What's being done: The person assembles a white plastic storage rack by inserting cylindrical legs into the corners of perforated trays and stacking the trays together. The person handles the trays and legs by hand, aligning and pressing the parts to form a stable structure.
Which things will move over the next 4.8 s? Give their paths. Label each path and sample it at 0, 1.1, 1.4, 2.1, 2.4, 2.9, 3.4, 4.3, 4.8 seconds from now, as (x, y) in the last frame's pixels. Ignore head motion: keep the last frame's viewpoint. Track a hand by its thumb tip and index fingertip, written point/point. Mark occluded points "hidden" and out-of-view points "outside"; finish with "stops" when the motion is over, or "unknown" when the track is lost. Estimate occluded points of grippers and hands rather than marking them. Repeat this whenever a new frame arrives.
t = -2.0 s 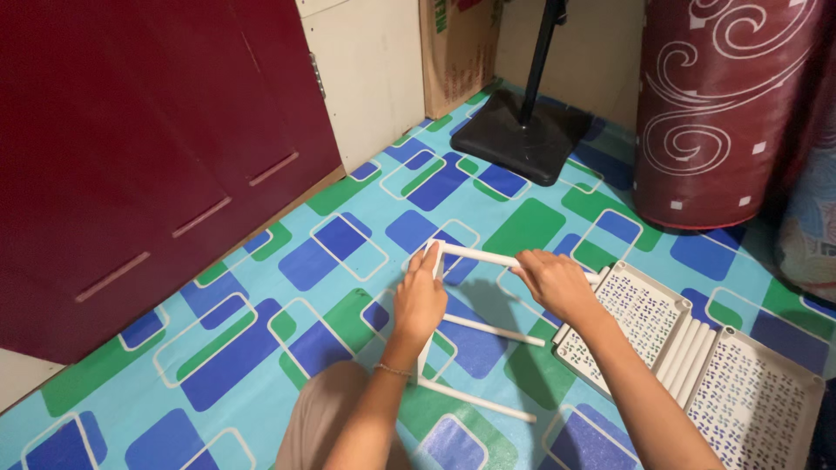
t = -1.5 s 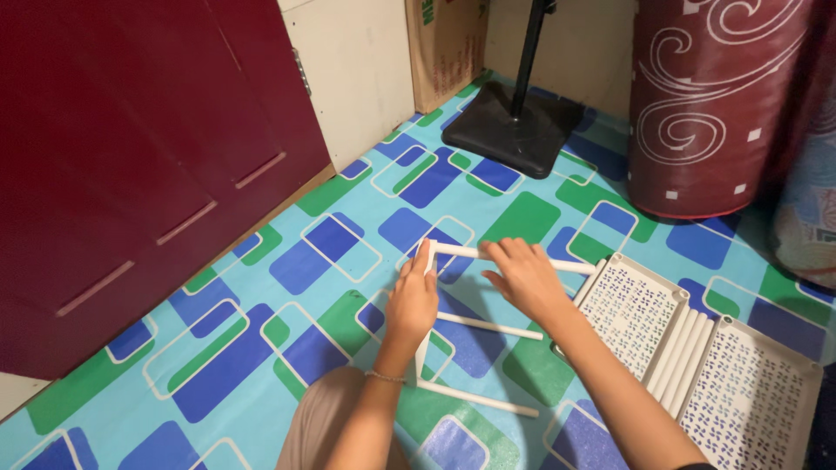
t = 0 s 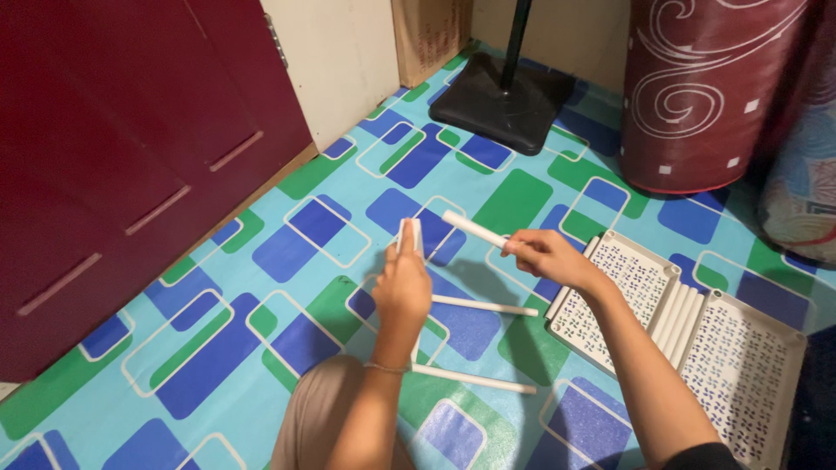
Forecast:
white perforated tray: (409, 290) (402, 295) (402, 295) (402, 295) (402, 295) (402, 295) (402, 295) (407, 286) (378, 268)
white plastic leg: (512, 245) (562, 270) (579, 262) (567, 258) (564, 258) (571, 261) (565, 270) stops
white plastic leg: (474, 379) (474, 379) (474, 379) (474, 379) (474, 379) (474, 379) (474, 379) (480, 378) (492, 356)
left hand: (418, 254)/(404, 218) (528, 320)/(546, 331) (543, 303)/(562, 309) (553, 281)/(550, 278) (550, 284)/(544, 280) (552, 291)/(546, 279) (538, 299)/(532, 273) (418, 377)/(417, 363) (415, 356)/(412, 351)
right hand: (506, 247)/(502, 257) (565, 278)/(537, 266) (573, 285)/(556, 266) (561, 288)/(569, 271) (563, 294)/(577, 274) (558, 294)/(577, 277) (560, 296)/(581, 269) (470, 381)/(463, 364) (472, 365)/(474, 352)

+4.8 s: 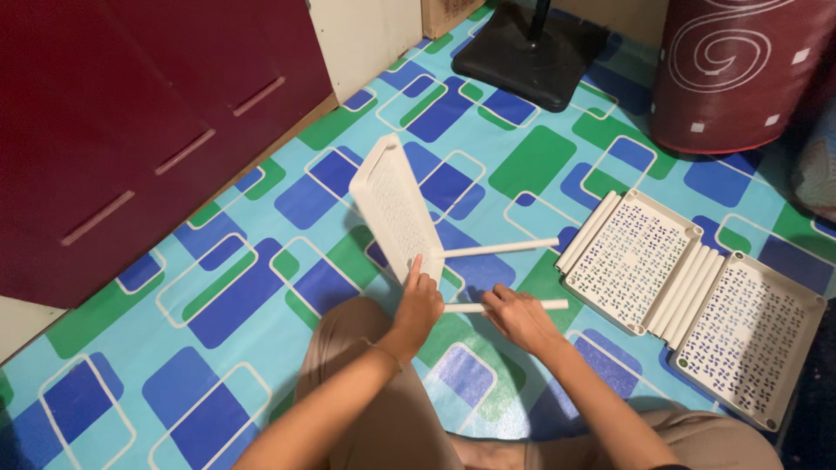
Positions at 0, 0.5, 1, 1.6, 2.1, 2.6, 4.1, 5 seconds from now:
white perforated tray: (397, 215) (451, 233) (464, 268) (474, 259) (476, 259) (470, 255) (470, 261) (464, 254)
white plastic leg: (506, 307) (529, 269) (577, 241) (586, 213) (584, 212) (576, 212) (587, 221) (578, 221)
left hand: (429, 304)/(427, 300) (452, 289)/(463, 243) (478, 249)/(474, 211) (484, 217)/(478, 191) (483, 215)/(478, 187) (477, 209)/(473, 184) (493, 207)/(491, 189) (470, 205)/(467, 184)
right hand: (486, 314)/(488, 302) (518, 274)/(523, 267) (549, 251)/(556, 230) (521, 218)/(527, 206) (526, 212)/(531, 201) (537, 212)/(540, 210) (564, 230)/(575, 218) (583, 222)/(586, 209)

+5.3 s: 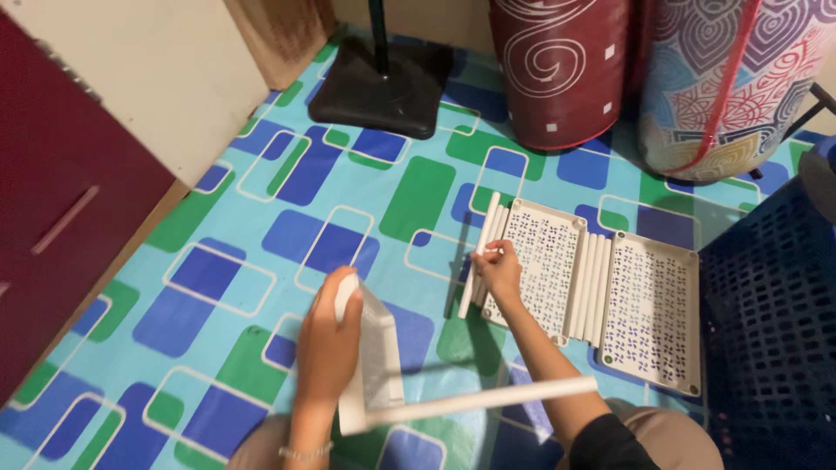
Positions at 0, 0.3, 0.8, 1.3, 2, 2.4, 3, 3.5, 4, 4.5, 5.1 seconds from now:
white perforated tray: (371, 355) (370, 345) (375, 339) (366, 342) (369, 327) (374, 326) (368, 340) (375, 349) (412, 376) (417, 310) (380, 294)
white plastic leg: (481, 399) (481, 399) (481, 399) (481, 399) (489, 334) (489, 341) (494, 321) (498, 319) (530, 276) (545, 311) (498, 352)
left hand: (355, 293)/(350, 267) (352, 292)/(345, 268) (358, 286)/(350, 264) (359, 284)/(350, 258) (377, 323)/(342, 288) (374, 316)/(342, 279) (313, 337)/(299, 314) (255, 393)/(266, 365) (282, 409)/(295, 371) (328, 411)/(328, 385) (360, 335)/(353, 320)
right hand: (474, 256)/(488, 251) (473, 252)/(489, 242) (478, 255)/(479, 243) (505, 234)/(494, 226) (452, 365)/(452, 350) (444, 369)/(449, 348) (482, 304)/(467, 327) (489, 306)/(478, 301) (521, 316)/(514, 301) (528, 323)/(522, 317) (507, 346)/(494, 326)

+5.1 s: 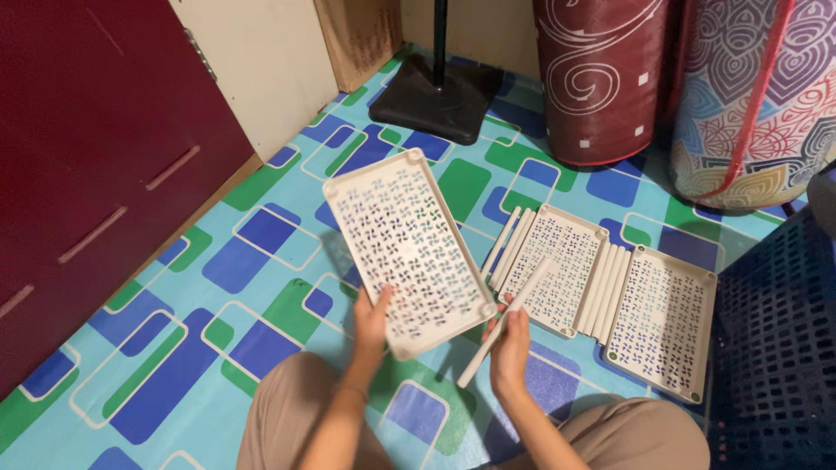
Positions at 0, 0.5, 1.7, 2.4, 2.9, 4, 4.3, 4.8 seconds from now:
white perforated tray: (409, 253) (406, 251) (436, 231) (456, 232) stops
white plastic leg: (506, 321) (508, 259) (486, 237) (491, 242) stops
left hand: (387, 287)/(383, 276) (361, 257)/(374, 256) (407, 222)/(404, 218) (444, 228)/(422, 205) (475, 250)/(499, 251) (426, 269)/(454, 266) (412, 263)/(421, 259) (432, 278)/(401, 257)
right hand: (514, 312)/(506, 296) (512, 251)/(510, 242) (481, 238)/(485, 227) (562, 251)/(591, 241) (629, 301)/(630, 300) (555, 298)/(562, 295) (507, 281)/(523, 270) (471, 303)/(490, 271)

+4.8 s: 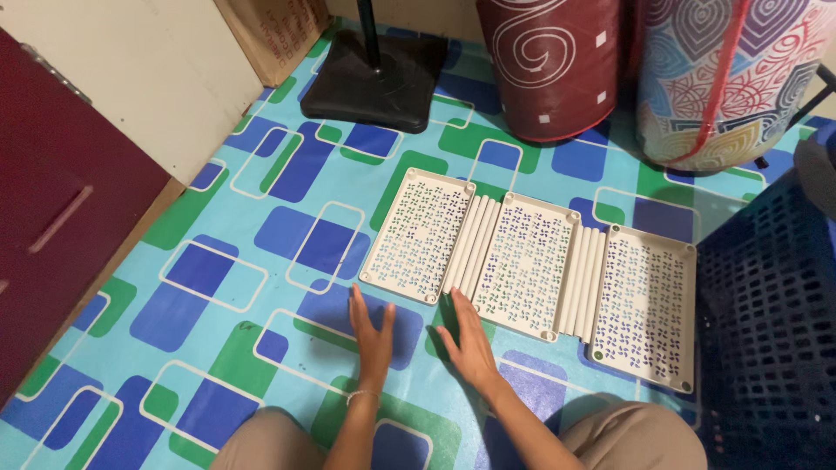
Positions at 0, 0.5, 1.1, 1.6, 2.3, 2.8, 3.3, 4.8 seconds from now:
white perforated tray: (418, 235) (418, 235) (418, 235) (406, 250) (394, 303) (373, 352) (384, 368) (386, 368)
white plastic leg: (468, 245) (468, 245) (468, 245) (468, 245) (468, 245) (468, 245) (468, 245) (449, 247)
white plastic leg: (460, 244) (460, 244) (460, 244) (460, 244) (460, 244) (460, 244) (460, 244) (440, 247)
left hand: (393, 306)/(354, 286) (403, 356)/(380, 324) (367, 282)/(333, 276) (361, 289)/(348, 274) (374, 386)/(375, 371) (422, 415)/(409, 404) (401, 406)/(401, 410) (444, 276)/(448, 277)
right hand: (439, 329)/(456, 289) (447, 346)/(443, 309) (472, 298)/(494, 273) (476, 300)/(486, 278) (465, 324)/(464, 300) (450, 336)/(446, 323) (452, 321)/(449, 318) (453, 283)/(456, 272)

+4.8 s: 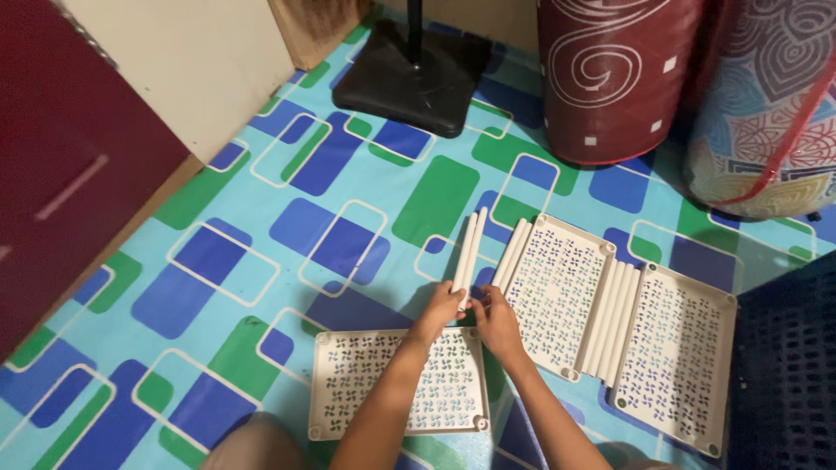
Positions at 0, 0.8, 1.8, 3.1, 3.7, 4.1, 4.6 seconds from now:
white perforated tray: (397, 383) (397, 383) (399, 370) (394, 341) (402, 330) (402, 330) (396, 336)
white plastic leg: (473, 257) (467, 322) (493, 328) (521, 369) (483, 375) (482, 374) (505, 351)
white plastic leg: (464, 257) (277, 345) (343, 406) (337, 359) (410, 357) (433, 356) (413, 381)
left hand: (465, 289)/(468, 289) (313, 376)/(324, 349) (399, 418)/(385, 432) (368, 381)/(359, 378) (416, 369)/(406, 364) (435, 381)/(426, 360) (417, 426)/(407, 407)
right hand: (476, 300)/(481, 288) (465, 354)/(447, 346) (490, 376)/(493, 363) (491, 399)/(490, 387) (465, 407)/(466, 396) (465, 407)/(468, 398) (504, 375)/(495, 378)

